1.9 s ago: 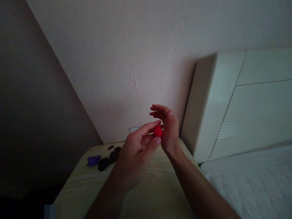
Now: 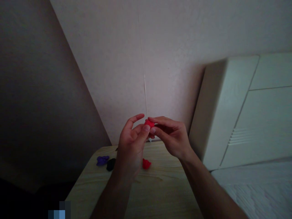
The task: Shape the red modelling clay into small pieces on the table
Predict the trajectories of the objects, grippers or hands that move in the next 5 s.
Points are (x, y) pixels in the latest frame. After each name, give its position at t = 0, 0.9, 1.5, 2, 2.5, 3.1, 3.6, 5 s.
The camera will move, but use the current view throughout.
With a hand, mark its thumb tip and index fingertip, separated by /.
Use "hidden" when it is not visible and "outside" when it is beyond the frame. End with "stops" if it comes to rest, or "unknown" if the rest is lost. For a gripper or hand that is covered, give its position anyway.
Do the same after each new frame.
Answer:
small red clay ball: (150, 123) (151, 128) (147, 127) (151, 127) (151, 129) (163, 130) (167, 162) (163, 166)
red clay lump: (146, 164) (146, 164) (146, 164) (146, 164) (146, 164) (146, 164) (147, 164) (138, 163)
left hand: (152, 124)/(144, 116) (151, 125)/(148, 118) (151, 123)/(150, 122) (152, 124)/(149, 121) (151, 122)/(151, 120) (146, 145)/(147, 148) (150, 166)/(149, 156) (145, 158)/(144, 161)
right hand: (150, 131)/(150, 120) (149, 137)/(149, 119) (148, 134)/(145, 119) (150, 133)/(147, 124) (147, 131)/(144, 122) (164, 118)/(160, 130) (164, 147)/(164, 163) (161, 159)/(161, 161)

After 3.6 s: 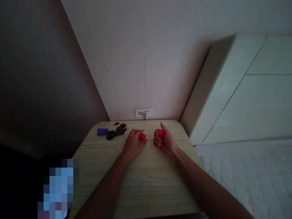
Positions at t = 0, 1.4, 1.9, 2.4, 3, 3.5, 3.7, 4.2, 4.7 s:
small red clay ball: (160, 133) (156, 135) (150, 135) stops
red clay lump: (142, 136) (135, 132) (135, 135) (136, 132) (139, 132) (146, 137) stops
left hand: (145, 138)/(144, 131) (141, 130)/(140, 132) (136, 129)/(136, 135) (134, 129)/(137, 129) (141, 130)/(143, 133) (143, 134)/(145, 140) (145, 135)/(145, 138) (149, 137)/(146, 138) (147, 135)/(144, 137)
right hand: (159, 122)/(157, 134) (156, 130)/(155, 133) (152, 133)/(152, 133) (151, 133)/(150, 129) (149, 135)/(148, 127) (144, 142)/(143, 138) (145, 141)/(144, 138) (147, 142)/(146, 138) (147, 141)/(147, 136)

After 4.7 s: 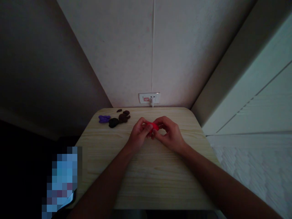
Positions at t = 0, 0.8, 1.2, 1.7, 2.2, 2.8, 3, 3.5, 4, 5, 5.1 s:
red clay lump: (153, 127) (153, 130) (154, 131) (153, 130) (148, 133) (144, 126) (144, 128) (148, 127) hidden hidden hidden
flattened red clay piece: hidden hidden hidden hidden hidden (158, 124) (157, 124) (155, 126) stops
left hand: (153, 124)/(149, 126) (154, 125)/(150, 129) (154, 127)/(150, 129) (153, 127)/(150, 127) (147, 127)/(147, 125) (146, 129)/(147, 127) (147, 130)/(148, 130) (157, 132)/(155, 123) (155, 128)/(156, 124) (155, 128)/(153, 125) (155, 128)/(151, 126)
right hand: (153, 132)/(153, 125) (150, 127)/(154, 128) (152, 135)/(152, 130) (151, 133)/(154, 129) (154, 135)/(155, 132) (157, 127)/(159, 121) (156, 128)/(157, 122) (156, 128)/(159, 129) (154, 129)/(155, 125) (154, 129)/(155, 131) (152, 131)/(155, 130)

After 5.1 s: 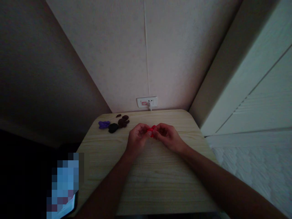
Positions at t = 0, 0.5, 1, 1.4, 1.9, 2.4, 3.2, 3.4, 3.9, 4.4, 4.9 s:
left hand: (153, 131)/(149, 129) (155, 131)/(148, 127) (155, 130)/(152, 128) (155, 132)/(148, 128) (156, 130)/(150, 125) (156, 131)/(153, 130) (152, 127)/(150, 126) (154, 129)/(151, 128) (152, 127)/(153, 130) (152, 129)/(148, 122) (154, 131)/(153, 128)
right hand: (151, 134)/(154, 134) (151, 133)/(155, 134) (154, 132)/(153, 126) (153, 130)/(154, 131) (154, 130)/(155, 128) (151, 137)/(156, 128) (153, 132)/(156, 123) (152, 135)/(153, 130) (155, 130)/(154, 126) (153, 136)/(151, 132) (154, 134)/(153, 137)

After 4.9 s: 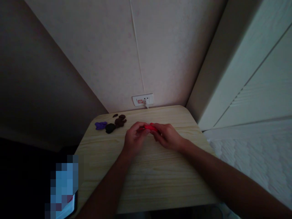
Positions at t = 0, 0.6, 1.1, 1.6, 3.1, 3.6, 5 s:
left hand: (151, 129)/(149, 126) (148, 129)/(148, 125) (149, 130)/(149, 129) (148, 130)/(147, 127) (154, 131)/(144, 130) (151, 129)/(142, 126) (153, 129)/(151, 128)
right hand: (151, 132)/(150, 135) (151, 131)/(150, 127) (152, 133)/(150, 131) (152, 129)/(152, 128) (148, 131)/(148, 131) (149, 128)/(148, 127) (149, 134)/(151, 129)

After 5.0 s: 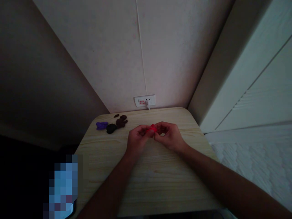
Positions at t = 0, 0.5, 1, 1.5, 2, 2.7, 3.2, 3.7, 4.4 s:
flattened red clay piece: (153, 128) (153, 132) (153, 129) (151, 130) (154, 133) (152, 131) (152, 126) (151, 127) (164, 117)
left hand: (155, 131)/(152, 129) (152, 128)/(153, 131) (154, 130)/(151, 130) (150, 128)/(150, 128) (154, 130)/(154, 131) (150, 128)/(150, 129) (151, 129)/(149, 126) (148, 128)/(146, 124) (129, 122)/(129, 120)
right hand: (151, 136)/(152, 131) (150, 132)/(152, 132) (150, 135)/(151, 131) (150, 132)/(150, 130) (153, 132)/(154, 133) (149, 140)/(153, 132) (153, 129)/(151, 124) (152, 132)/(150, 120) (164, 116)/(162, 118)

